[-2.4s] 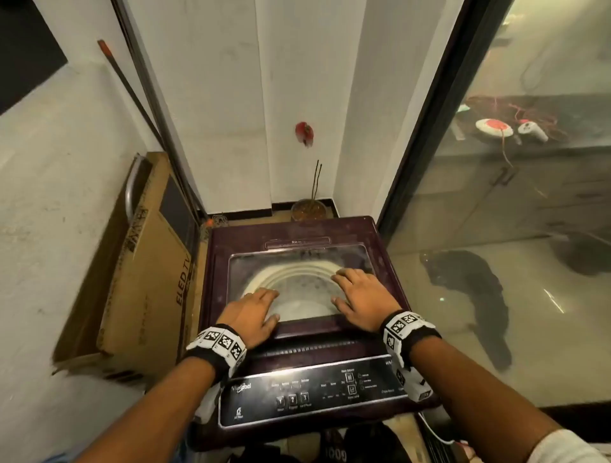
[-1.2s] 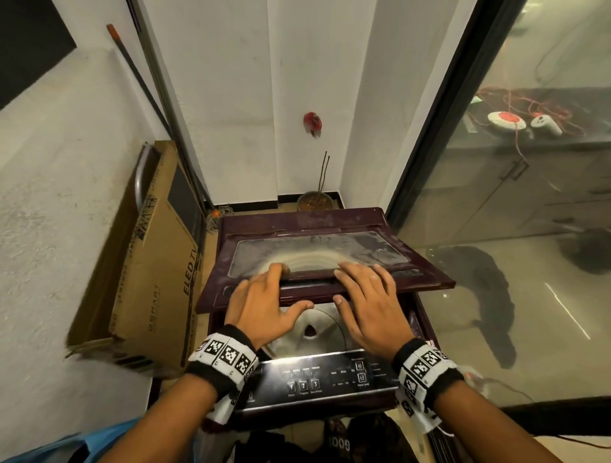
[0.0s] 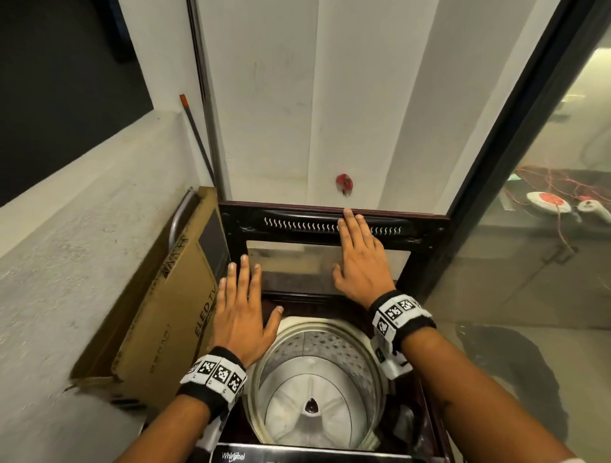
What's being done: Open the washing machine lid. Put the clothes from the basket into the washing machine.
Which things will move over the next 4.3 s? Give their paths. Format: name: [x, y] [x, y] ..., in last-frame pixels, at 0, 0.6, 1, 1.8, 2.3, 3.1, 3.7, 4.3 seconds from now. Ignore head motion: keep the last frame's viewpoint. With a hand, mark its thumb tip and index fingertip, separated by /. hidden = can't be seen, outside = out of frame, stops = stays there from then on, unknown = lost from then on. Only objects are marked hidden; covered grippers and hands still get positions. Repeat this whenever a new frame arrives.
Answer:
washing machine lid with glass window: [327, 256] [326, 246] [329, 246] [327, 241] stops
left hand: [280, 306]/[255, 267] [273, 307]/[245, 271] [273, 304]/[245, 271] [228, 345]/[195, 317] outside outside outside outside
right hand: [337, 268]/[343, 223] [322, 235]/[337, 191] [322, 243]/[337, 192] [324, 242]/[336, 196] [260, 297]/[261, 262] outside outside outside

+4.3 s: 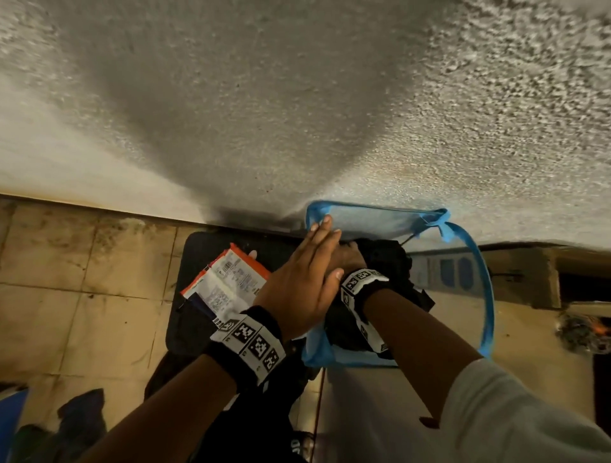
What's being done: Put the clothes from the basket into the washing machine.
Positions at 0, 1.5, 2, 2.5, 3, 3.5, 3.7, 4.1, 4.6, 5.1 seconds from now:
black garment: [387, 282] [387, 282] [387, 282] [387, 282] [387, 282] [387, 282] [387, 282] [387, 282] [373, 305] [367, 300]
left hand: [338, 269]/[336, 229] [506, 358]/[511, 279] outside outside outside outside outside [397, 296]/[400, 270] [336, 248]/[338, 216] [352, 269]/[355, 236]

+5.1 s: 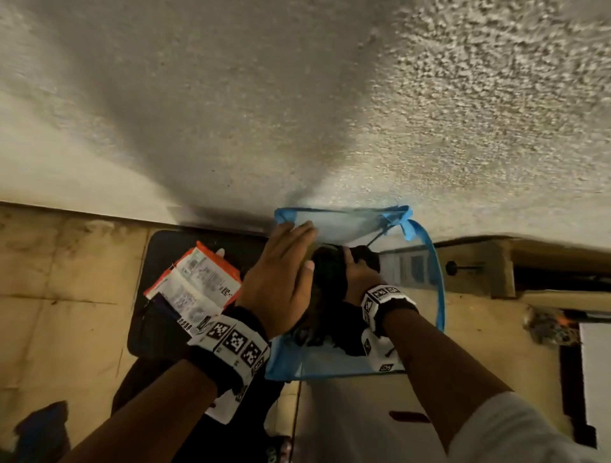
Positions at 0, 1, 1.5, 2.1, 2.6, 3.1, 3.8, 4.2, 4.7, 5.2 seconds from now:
black garment: [336, 296] [407, 315] [602, 382] hidden hidden outside hidden hidden outside outside
left hand: [308, 261]/[312, 228] [362, 276]/[392, 232] [375, 292]/[396, 228] outside/[571, 286] unknown
right hand: [337, 289]/[345, 248] [440, 306]/[445, 292] outside unknown

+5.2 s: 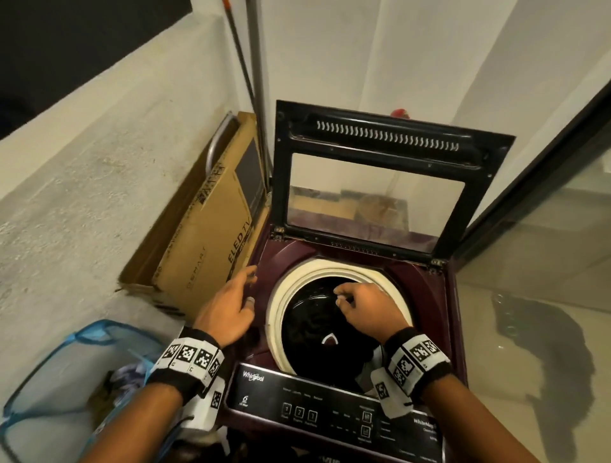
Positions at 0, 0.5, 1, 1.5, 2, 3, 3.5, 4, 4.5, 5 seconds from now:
khaki brown garment: [101, 403] [101, 403] [101, 403] [127, 426] [137, 429] [47, 397] [78, 341] [282, 288] [359, 323] [336, 325]
left hand: [251, 300]/[256, 266] [57, 391]/[70, 369] outside [8, 438]/outside [16, 444]/outside outside outside [207, 315]/[211, 286] [249, 371]/[250, 305] [247, 376]/[250, 305]
right hand: [339, 299]/[333, 292] [152, 313]/[156, 312] [49, 395]/[51, 390] [96, 446]/[68, 419] [87, 443]/[89, 428] [17, 371]/outside [67, 306]/[26, 302] [304, 272]/[273, 252] [381, 306]/[359, 292] [356, 305]/[348, 294]

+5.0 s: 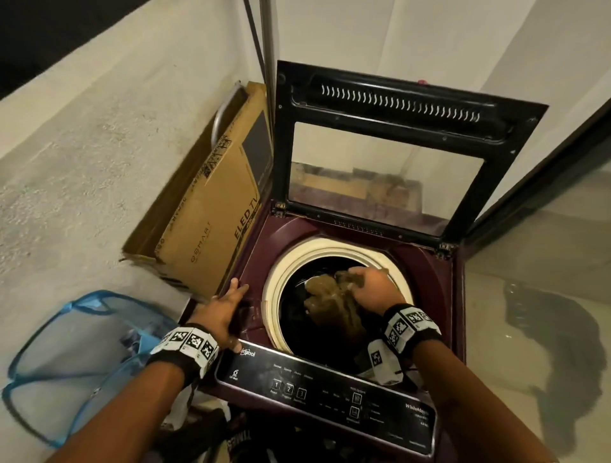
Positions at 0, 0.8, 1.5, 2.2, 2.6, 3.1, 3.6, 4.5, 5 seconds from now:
khaki brown garment: [334, 305] [303, 310] stops
blue plaid shirt: [141, 346] [141, 346] [141, 346] [134, 347] [156, 351] [113, 373] [13, 376] outside [28, 264]
left hand: [238, 351]/[245, 281] [244, 340]/[235, 283] outside [35, 408]/[6, 388] [33, 418]/[6, 400] [35, 412]/[11, 390] [28, 412]/outside [0, 362]/outside unknown
right hand: [354, 287]/[347, 275] [306, 296]/[302, 299] [26, 347]/[30, 347] [129, 387]/[113, 365] [153, 370]/[155, 358] [95, 368]/[102, 357] outside outside outside

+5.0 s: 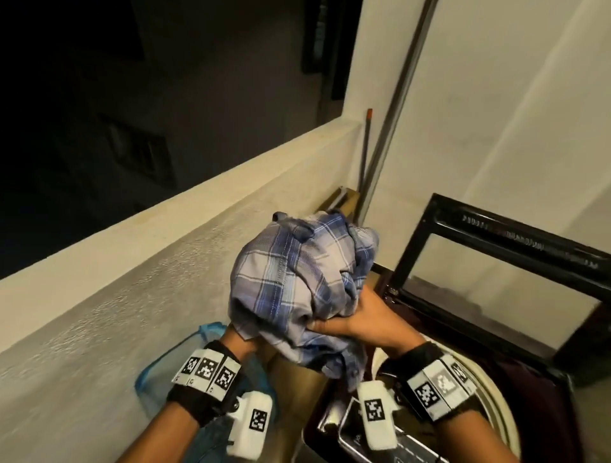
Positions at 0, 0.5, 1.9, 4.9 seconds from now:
blue plaid shirt: [301, 286] [412, 320] [430, 382] hidden
right hand: [307, 325]/[312, 269] [423, 346]/[430, 317] [454, 378]/[446, 372] [202, 417]/[194, 408]

